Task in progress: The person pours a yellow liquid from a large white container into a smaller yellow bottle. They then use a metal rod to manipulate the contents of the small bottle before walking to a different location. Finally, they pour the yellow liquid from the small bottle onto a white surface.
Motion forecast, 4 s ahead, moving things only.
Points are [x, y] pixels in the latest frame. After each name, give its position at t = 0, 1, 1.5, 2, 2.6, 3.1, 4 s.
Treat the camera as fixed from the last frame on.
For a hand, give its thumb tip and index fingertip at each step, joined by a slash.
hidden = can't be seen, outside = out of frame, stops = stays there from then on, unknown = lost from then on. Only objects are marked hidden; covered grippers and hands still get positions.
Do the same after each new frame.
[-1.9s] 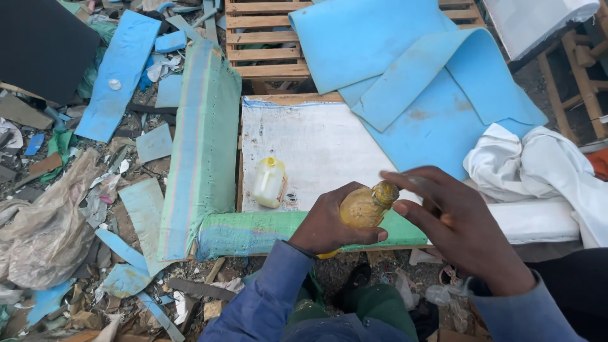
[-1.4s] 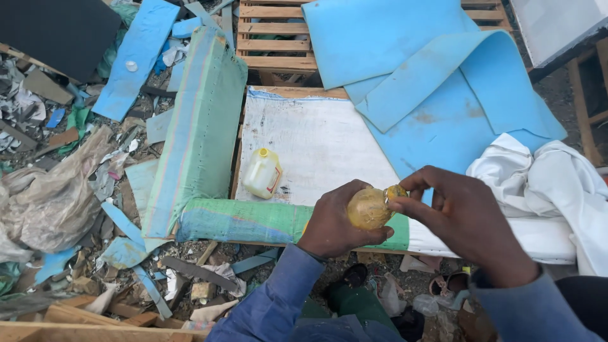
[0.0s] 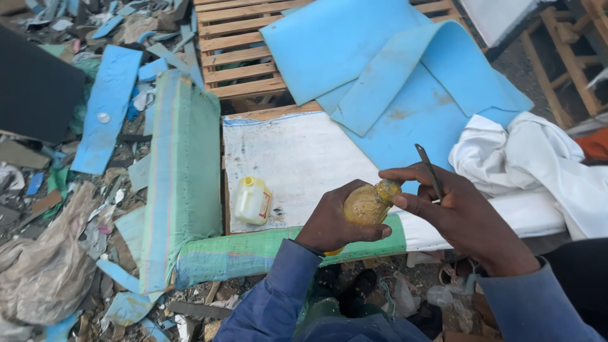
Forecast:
small yellow plastic bottle: [366, 206] [333, 201] [337, 196] [339, 192] [350, 181] [343, 196] [377, 222]
thin flat metal rod: [430, 173] [387, 160] [394, 155] [386, 153] [391, 134] [375, 151] [459, 223]
left hand: [388, 231]/[377, 204] [360, 220]/[347, 193] [363, 215]/[346, 189] [364, 210]/[344, 184] [375, 203]/[352, 174] [362, 219]/[346, 193] [393, 254]/[396, 215]
right hand: [394, 196]/[382, 177] [355, 186]/[340, 155] [361, 188]/[346, 149] [362, 181]/[356, 160] [362, 163]/[362, 144] [366, 172]/[365, 171] [419, 217]/[392, 200]

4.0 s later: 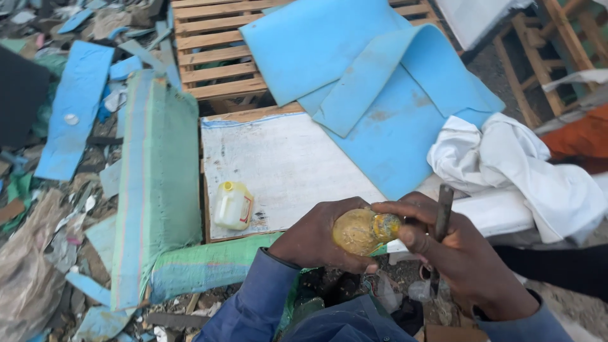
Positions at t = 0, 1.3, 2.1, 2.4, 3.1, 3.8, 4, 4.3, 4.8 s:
small yellow plastic bottle: [359, 232] outside outside outside outside outside outside outside outside
thin flat metal rod: [440, 233] outside outside outside outside outside outside outside outside
left hand: [376, 266]/[378, 224] outside outside outside outside outside outside outside outside
right hand: [400, 227]/[374, 208] outside outside outside outside outside outside outside outside

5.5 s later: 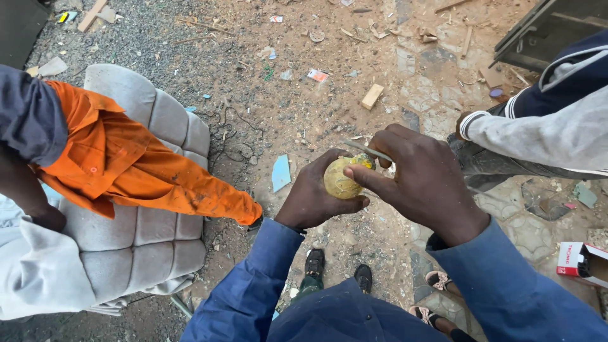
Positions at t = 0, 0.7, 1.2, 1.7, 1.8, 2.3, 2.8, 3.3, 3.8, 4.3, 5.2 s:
small yellow plastic bottle: [344, 178] [326, 152] [327, 125] [337, 43] [338, 15] outside outside outside outside outside outside
thin flat metal rod: [372, 153] [362, 128] [361, 61] [361, 9] outside outside outside outside outside outside outside
left hand: [367, 203]/[355, 168] [348, 173]/[333, 135] [349, 148]/[338, 114] [356, 62]/[346, 45] [356, 33]/[346, 17] outside outside outside outside outside outside
right hand: [349, 167]/[380, 164] [326, 146]/[352, 129] [334, 118]/[344, 92] [340, 33]/[337, 5] outside outside outside outside outside outside outside

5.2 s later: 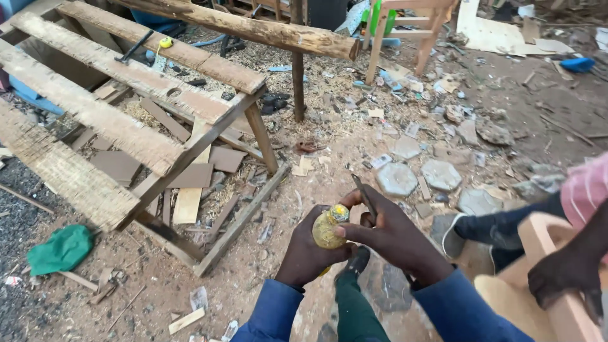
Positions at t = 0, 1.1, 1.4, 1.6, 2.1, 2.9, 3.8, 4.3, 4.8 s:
small yellow plastic bottle: [330, 229] outside outside outside outside outside outside outside outside
thin flat metal rod: [380, 223] outside outside outside outside outside outside outside outside
left hand: [354, 248]/[340, 219] outside outside outside outside outside outside outside outside
right hand: [339, 225]/[342, 204] outside outside outside outside outside outside outside outside

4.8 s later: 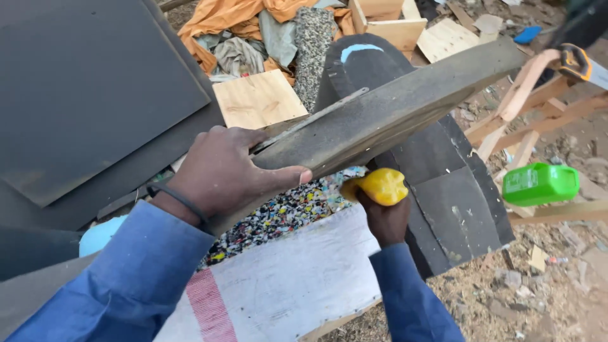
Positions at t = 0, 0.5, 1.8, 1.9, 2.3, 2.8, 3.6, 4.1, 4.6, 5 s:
small yellow plastic bottle: [377, 186] [398, 192] [413, 227] [394, 253] outside outside outside outside outside outside
thin flat metal rod: [290, 128] [302, 120] [300, 117] [335, 133] [289, 292] outside outside outside outside outside
large dark grey foam sheet: [295, 157] [288, 161] [279, 164] [284, 173] [276, 159] stops
left hand: [309, 178]/[269, 139] [311, 171]/[272, 151] [309, 143]/[272, 147] [309, 152]/[292, 129] [282, 340]/[287, 320] outside outside outside/[469, 329] outside outside
right hand: [359, 189]/[376, 173] [381, 187]/[400, 185] [432, 235]/[419, 216] [412, 258]/[397, 240] outside outside outside outside outside outside

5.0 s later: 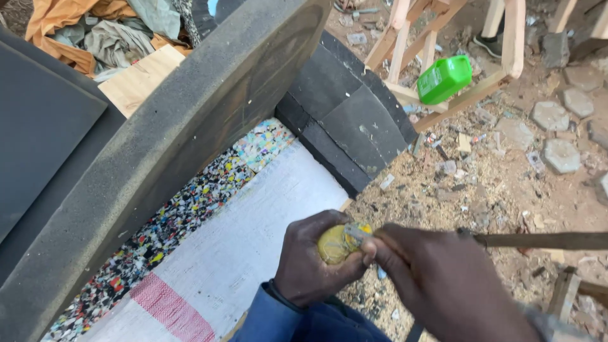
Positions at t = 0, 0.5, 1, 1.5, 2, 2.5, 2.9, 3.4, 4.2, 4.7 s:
small yellow plastic bottle: [340, 243] [332, 243] [339, 253] [339, 244] [336, 234] [289, 194] [333, 184] [342, 185] [295, 255] [293, 167]
thin flat metal rod: [475, 290] [497, 269] [499, 275] [515, 274] [483, 268] [362, 129] [362, 124] stops
large dark grey foam sheet: [166, 138] [166, 138] [166, 138] [166, 138] [166, 138] [166, 138] [166, 138] [166, 138] [166, 138] [154, 171]
left hand: [372, 249]/[355, 235] [365, 252]/[347, 226] [376, 271]/[356, 241] [375, 257]/[355, 230] [367, 246]/[354, 220] [307, 181]/[293, 173] [318, 157]/[333, 163] [320, 155]/[340, 154] [282, 297]/[285, 252] [190, 180]/[107, 147]
right hand: [370, 247]/[394, 268] [394, 241]/[413, 267] [385, 250]/[402, 270] [420, 245]/[435, 273] [389, 252]/[415, 274] [320, 126]/[311, 100] [346, 146]/[306, 149] [360, 164]/[331, 142] [313, 227]/[293, 216] [266, 181]/[285, 155]

